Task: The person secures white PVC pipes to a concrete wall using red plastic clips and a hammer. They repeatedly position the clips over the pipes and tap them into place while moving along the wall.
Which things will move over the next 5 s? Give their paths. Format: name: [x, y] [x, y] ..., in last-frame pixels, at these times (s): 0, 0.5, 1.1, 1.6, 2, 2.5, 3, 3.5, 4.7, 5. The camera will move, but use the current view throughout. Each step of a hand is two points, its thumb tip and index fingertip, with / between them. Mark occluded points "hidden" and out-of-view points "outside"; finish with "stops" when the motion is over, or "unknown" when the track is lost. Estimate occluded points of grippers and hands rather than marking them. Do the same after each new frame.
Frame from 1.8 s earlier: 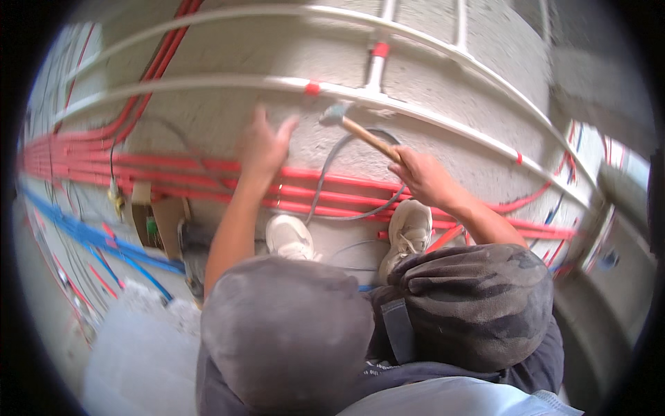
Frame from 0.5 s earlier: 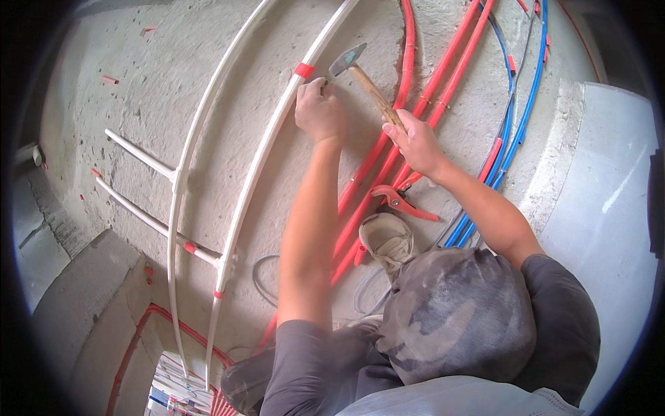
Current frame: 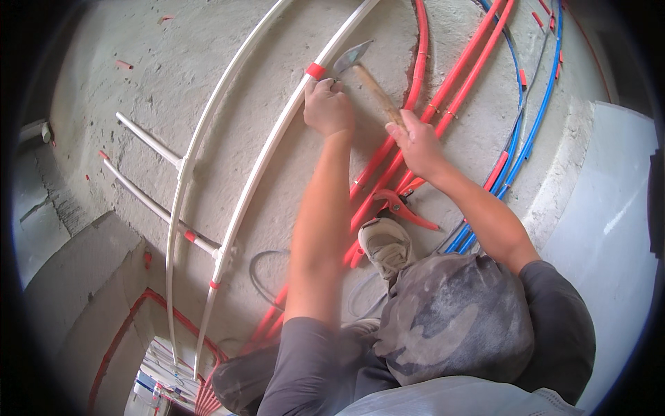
wooden-handled hammer: [374, 88] [381, 73] [368, 86] [285, 145] [224, 204] [222, 194] stops
green plastic wall plug: hidden hidden hidden hidden [193, 260] [195, 253] [195, 255] [200, 245] hidden hidden
left hand: [337, 85]/[334, 82] [302, 115]/[293, 106] [267, 162]/[265, 157] [227, 207]/[220, 207] [197, 258]/[191, 253] [200, 246]/[195, 244] [199, 250]/[193, 247] [210, 247]/[198, 244] [201, 243]/[189, 228] [200, 241]/[188, 231]
right hand: [391, 125]/[400, 125] [400, 123]/[407, 107] [390, 115]/[401, 114] [319, 168]/[327, 163] [255, 197]/[247, 184] [242, 224]/[225, 223] [239, 250]/[224, 243] [209, 235]/[201, 234] [203, 224]/[202, 221] [204, 226]/[206, 220]

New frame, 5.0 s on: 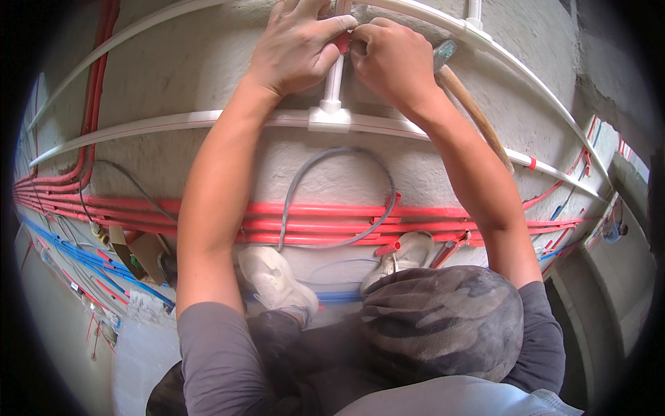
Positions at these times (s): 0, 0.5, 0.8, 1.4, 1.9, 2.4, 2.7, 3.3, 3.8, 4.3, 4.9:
wooden-handled hammer: [468, 102] [468, 102] [468, 102] [468, 102] [468, 102] [468, 102] [468, 102] [457, 88] [451, 68] [425, 62] [404, 55]
left hand: [339, 47]/[352, 19] [341, 44]/[354, 21] [345, 45]/[353, 22] [329, 44]/[350, 21] [325, 41]/[347, 19] [329, 42]/[351, 20] [329, 44]/[346, 23] [342, 40]/[350, 26] stops
right hand: [354, 44]/[359, 42] [356, 46]/[361, 42] [354, 47]/[358, 41] [354, 46]/[357, 41] [357, 57]/[364, 46] [351, 50]/[353, 46] [350, 53]/[349, 49] [460, 103]/[471, 80] [450, 97]/[454, 87] [429, 80]/[436, 69] [419, 74]/[429, 66]

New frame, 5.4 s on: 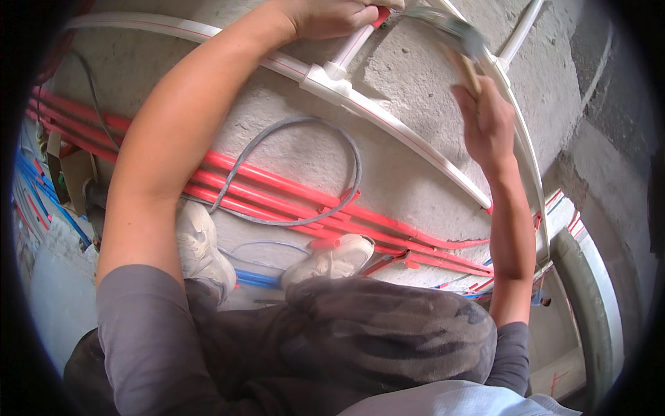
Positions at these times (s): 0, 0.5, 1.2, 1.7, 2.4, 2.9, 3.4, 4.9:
wooden-handled hammer: [468, 73] [477, 83] [461, 81] [460, 82] [459, 80] [436, 150] [344, 220] [334, 168]
white PVC pipe with tee and red clips: [326, 84] [326, 84] [337, 86] [342, 80] stops
left hand: [383, 17]/[399, 8] [378, 3]/outside [367, 62]/[349, 55] [374, 57]/[356, 49] [154, 42]/[146, 39] [62, 150]/[61, 151] [64, 136]/[63, 139] [212, 67]/[211, 59]
right hand: [452, 87]/[469, 92] [459, 102]/[466, 103] [449, 99]/[453, 104] [448, 104]/[454, 108] [446, 88]/[451, 95] [430, 167]/[441, 162] [349, 230]/[357, 226] [329, 215]/[339, 202]

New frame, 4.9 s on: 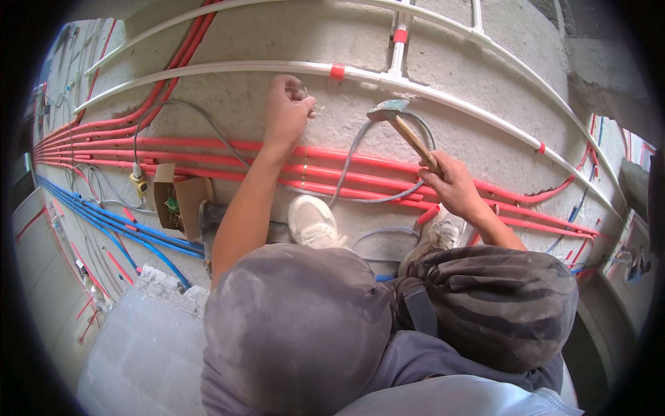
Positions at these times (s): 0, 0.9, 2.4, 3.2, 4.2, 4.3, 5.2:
wooden-handled hammer: [412, 139] [409, 142] [410, 157] stops
small metal nail: [312, 103] [323, 85] hidden hidden hidden hidden hidden
left hand: [310, 98]/[308, 94] [320, 85]/[319, 81] [315, 65]/[308, 60] [295, 64]/[286, 61] [301, 66]/[297, 68] [303, 70]/[299, 72] [326, 83]/[323, 82]
right hand: [421, 173]/[425, 164] [419, 173]/[423, 166] [458, 116]/[468, 103] [500, 129]/[510, 116] [537, 148]/[539, 138] [538, 149]/[540, 139] [362, 95]/[362, 72]

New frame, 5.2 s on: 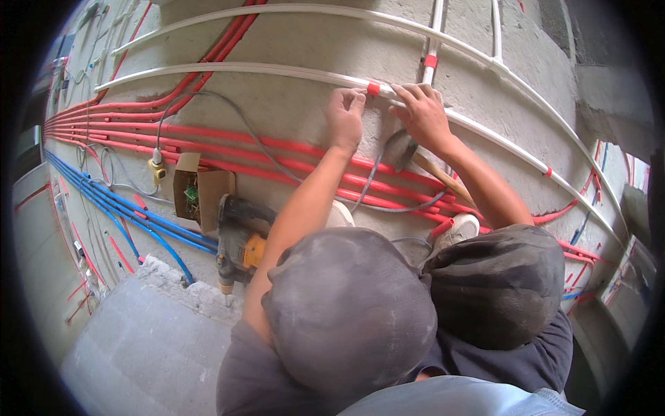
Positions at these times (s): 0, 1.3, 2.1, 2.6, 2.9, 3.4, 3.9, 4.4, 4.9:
wooden-handled hammer: [428, 167] [428, 167] [422, 156] [422, 154] [444, 146] [583, 217] [630, 294] hidden hidden
left hand: [363, 96]/[360, 95] [355, 95]/[351, 97] [352, 102]/[349, 96] [354, 104]/[351, 99] [337, 101]/[331, 95] [256, 289]/[249, 280] [291, 361]/[288, 354] [202, 385]/[199, 375] [98, 338]/[97, 331]
right hand: [395, 111]/[397, 90] [410, 121]/[408, 99] [422, 167]/[424, 147] [422, 167]/[423, 153] [442, 158]/[444, 147] [576, 233]/[582, 233] unknown

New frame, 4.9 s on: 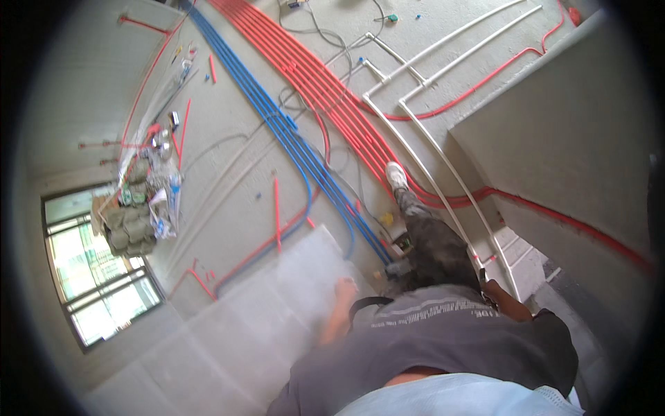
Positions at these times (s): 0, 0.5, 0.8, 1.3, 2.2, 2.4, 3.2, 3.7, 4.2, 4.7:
wooden-handled hammer: [485, 285] [474, 200] [439, 221] [342, 265] [344, 310] [361, 324] [473, 367] [489, 305] [487, 272] [484, 268]
left hand: [345, 283]/[345, 279] [298, 222]/[296, 216] [278, 170]/[280, 164] [279, 101]/[282, 98] [433, 152]/[434, 153] [474, 185]/[478, 183] [458, 274]/[458, 271] [465, 258]/[463, 257] [467, 254]/[466, 252] [470, 253]/[471, 252]
right hand: [476, 287]/[479, 288] [463, 193]/[467, 200] [434, 221]/[433, 228] [334, 262]/[325, 272] [342, 300]/[335, 303] [357, 317]/[351, 321] [470, 365]/[468, 367] [485, 311]/[485, 309] [482, 279]/[482, 276] [481, 277]/[484, 271]

